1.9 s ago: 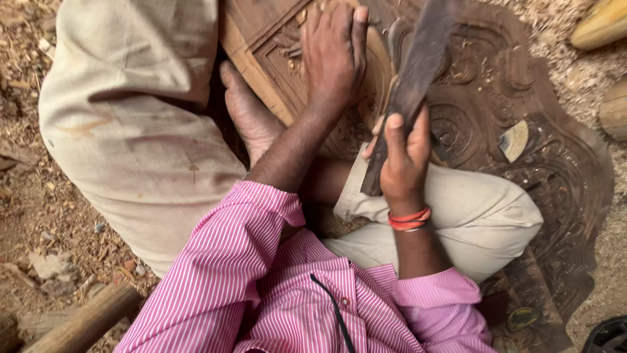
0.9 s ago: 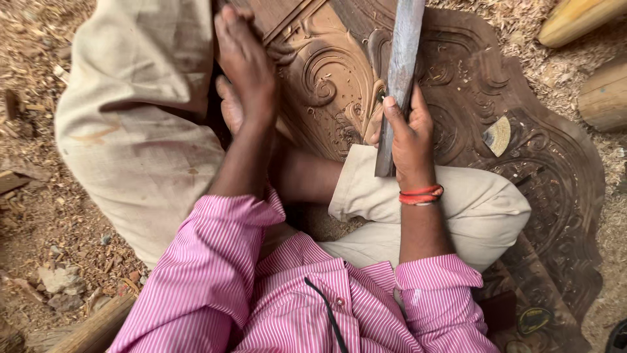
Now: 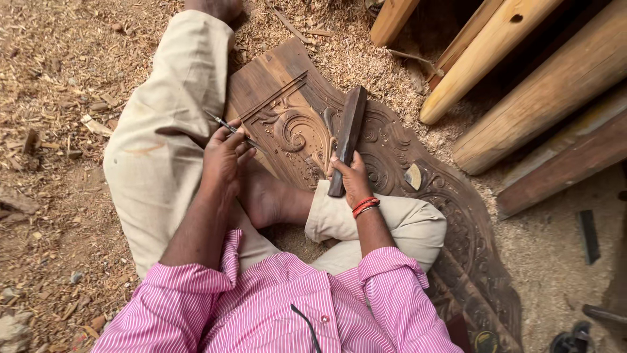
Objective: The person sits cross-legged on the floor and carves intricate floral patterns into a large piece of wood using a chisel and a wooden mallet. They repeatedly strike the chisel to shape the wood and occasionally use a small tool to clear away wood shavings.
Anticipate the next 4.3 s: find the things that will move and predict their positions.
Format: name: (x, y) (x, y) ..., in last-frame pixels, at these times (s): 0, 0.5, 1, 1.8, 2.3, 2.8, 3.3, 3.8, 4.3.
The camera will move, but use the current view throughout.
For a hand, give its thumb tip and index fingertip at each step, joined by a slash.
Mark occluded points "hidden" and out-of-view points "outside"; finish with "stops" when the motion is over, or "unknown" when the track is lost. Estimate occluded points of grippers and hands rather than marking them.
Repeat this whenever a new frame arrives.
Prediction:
dark wooden mallet stick: (348, 137) (347, 131) (376, 116) (371, 125) stops
thin metal chisel: (233, 130) (225, 128) (235, 126) (228, 113) (209, 110) (207, 103) (216, 109) (227, 113) (234, 122)
small pale-bristled brush: (412, 176) (412, 176) (412, 176) (339, 147) (281, 124) (271, 121) (269, 123) (258, 126) hidden
left hand: (242, 129)/(239, 120) (225, 123)/(227, 113) (232, 117)/(235, 109) (229, 110)/(233, 101) (210, 107)/(214, 97) (208, 101)/(213, 91) (212, 100)/(217, 92) (232, 112)/(233, 105) (229, 115)/(226, 109)
right hand: (332, 157)/(336, 152) (332, 153)/(342, 140) (376, 151)/(392, 136) (413, 153)/(417, 142) (279, 123)/(280, 112) (269, 119)/(269, 112) (266, 120)/(265, 111) (259, 133)/(256, 123) (271, 143)/(266, 136)

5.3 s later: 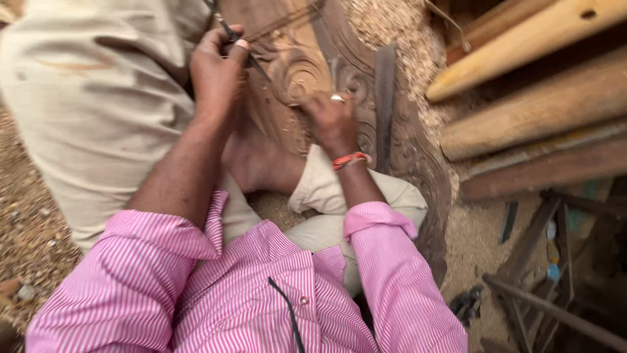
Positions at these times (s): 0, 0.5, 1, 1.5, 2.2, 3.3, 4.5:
thin metal chisel: (238, 42) (230, 38) (230, 37) (244, 41) (279, 59) (276, 59) (260, 45)
small pale-bristled brush: hidden (271, 81) (272, 75) (330, 142) (416, 156) (397, 167) hidden
left hand: (243, 42)/(241, 29) (236, 35)/(233, 23) (237, 34)/(233, 22) (248, 37)/(245, 31) (288, 61)/(282, 57) (283, 61)/(279, 54) (267, 44)/(260, 35)
right hand: (304, 110)/(300, 99) (272, 89)/(274, 72) (272, 78)/(274, 66) (330, 134)/(334, 123) (423, 158)/(426, 151) (412, 153)/(412, 153) (371, 137)/(388, 131)

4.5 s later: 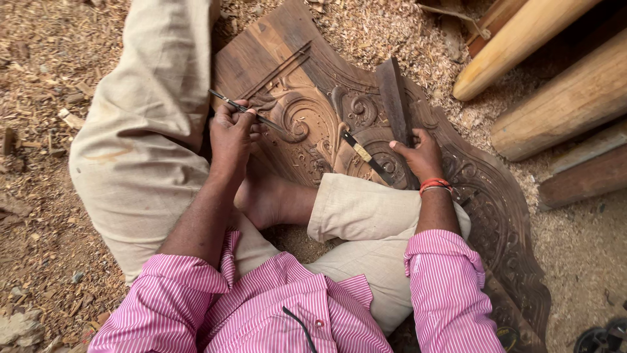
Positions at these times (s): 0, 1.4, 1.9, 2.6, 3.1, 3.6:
dark wooden mallet stick: (400, 120) (443, 89) (454, 83) (441, 93) (424, 100) (244, 86)
thin metal chisel: (247, 112) (316, 56) (318, 51) (258, 92) (268, 92) hidden
left hand: (251, 109)/(246, 104) (312, 58)/(316, 57) (319, 52)/(323, 50) (270, 85)/(265, 87) (273, 87)/(270, 88) (282, 102)/(276, 106)
right hand: (391, 145)/(410, 132) (424, 116)/(441, 109) (424, 113)/(442, 106) (417, 116)/(436, 109) (406, 122)/(427, 112) (314, 53)/(298, 25)

